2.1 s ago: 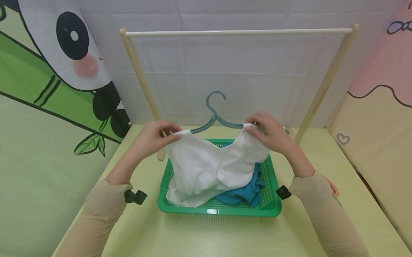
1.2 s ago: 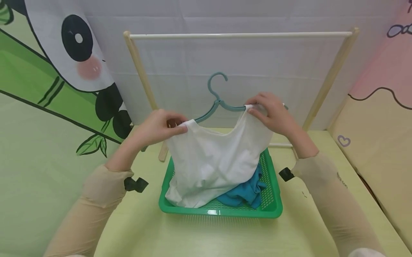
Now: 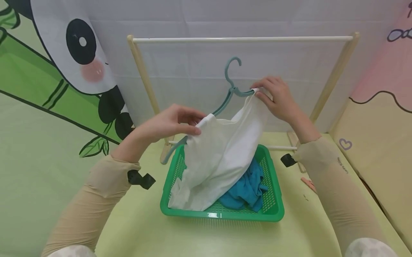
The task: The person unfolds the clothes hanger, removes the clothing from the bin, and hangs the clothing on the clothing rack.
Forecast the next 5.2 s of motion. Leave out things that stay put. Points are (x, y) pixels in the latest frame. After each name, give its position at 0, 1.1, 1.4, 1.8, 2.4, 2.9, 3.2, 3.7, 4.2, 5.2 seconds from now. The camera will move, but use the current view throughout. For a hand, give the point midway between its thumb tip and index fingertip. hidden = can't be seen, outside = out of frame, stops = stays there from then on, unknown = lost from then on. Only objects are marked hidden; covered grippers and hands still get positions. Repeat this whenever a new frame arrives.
white sleeveless shirt: (221, 152) (226, 156) (228, 157) (228, 157) (228, 157) (225, 155) (222, 155) (219, 155) (219, 153) (231, 142)
teal clothes hanger: (233, 90) (239, 97) (241, 98) (242, 98) (242, 99) (240, 97) (239, 96) (237, 95) (238, 91) (244, 84)
left hand: (199, 127) (213, 135) (217, 136) (207, 137) (165, 158) (161, 168) (156, 157) (150, 136) (145, 100) (149, 90)
right hand: (248, 91) (232, 107) (229, 107) (230, 109) (231, 109) (229, 109) (228, 110) (228, 109) (228, 107) (236, 99)

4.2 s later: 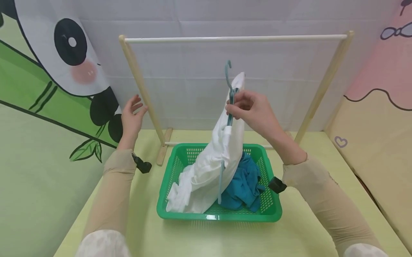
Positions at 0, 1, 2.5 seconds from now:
white sleeveless shirt: (214, 154) (226, 143) (233, 124)
teal clothes hanger: (232, 91) (238, 84) (240, 31)
left hand: (138, 101) (142, 91) (141, 92)
right hand: (222, 107) (231, 99) (238, 40)

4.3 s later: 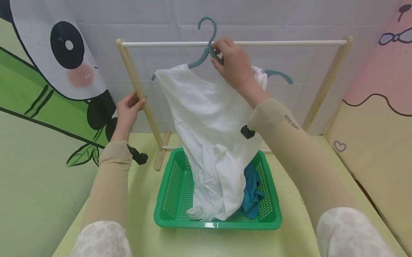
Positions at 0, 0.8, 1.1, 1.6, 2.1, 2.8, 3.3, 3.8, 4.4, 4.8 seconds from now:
white sleeveless shirt: (211, 136) (214, 144) (210, 139) (214, 142) (214, 141) (216, 140) stops
teal clothes hanger: (209, 49) (204, 71) (208, 59) (209, 68) stops
right hand: (206, 54) (202, 73) (205, 65) (205, 72) (206, 72) (192, 92) (193, 137) (210, 171) (220, 186) (221, 181)

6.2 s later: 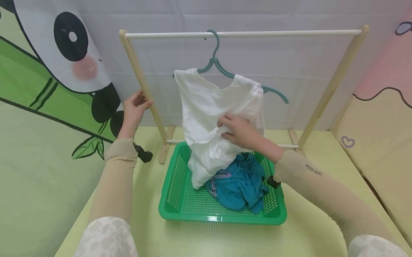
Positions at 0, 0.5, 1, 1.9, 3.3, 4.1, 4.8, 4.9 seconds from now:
white sleeveless shirt: (214, 123) (217, 125) (216, 125) (215, 105) stops
right hand: (215, 132) (213, 151) (212, 139) (219, 99) (207, 131) (212, 138) (208, 127) (208, 127)

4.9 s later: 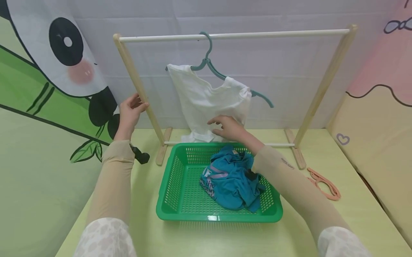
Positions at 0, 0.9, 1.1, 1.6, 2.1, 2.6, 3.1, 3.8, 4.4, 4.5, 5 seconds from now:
orange folding hanger: (323, 184) (323, 184) (323, 184) (323, 184) (323, 184) (323, 184) (323, 184) (323, 184) (315, 176) (315, 176) (318, 179)
left hand: (141, 97) (141, 97) (140, 98) (148, 130) (154, 155) (157, 179) (158, 185) stops
right hand: (204, 128) (213, 128) (219, 130) (236, 133) (254, 136) (275, 141) (292, 148) (307, 170) (312, 183) stops

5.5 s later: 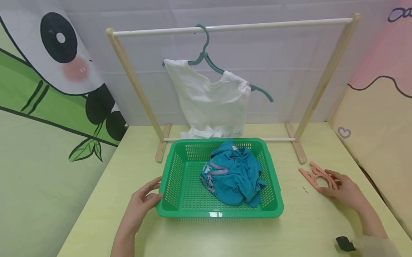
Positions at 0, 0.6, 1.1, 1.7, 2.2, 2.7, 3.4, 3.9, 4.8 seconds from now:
orange folding hanger: (319, 178) (316, 180) (313, 173) (308, 162) (303, 157) (294, 154) (270, 155) (256, 155) (239, 154)
left hand: (157, 184) (158, 184) (157, 184) (157, 184) (157, 184) (157, 184) (157, 184) (156, 180) (203, 145)
right hand: (315, 179) (316, 177) (315, 171) (311, 162) (302, 157) (290, 155) (272, 153) (258, 152) (246, 152)

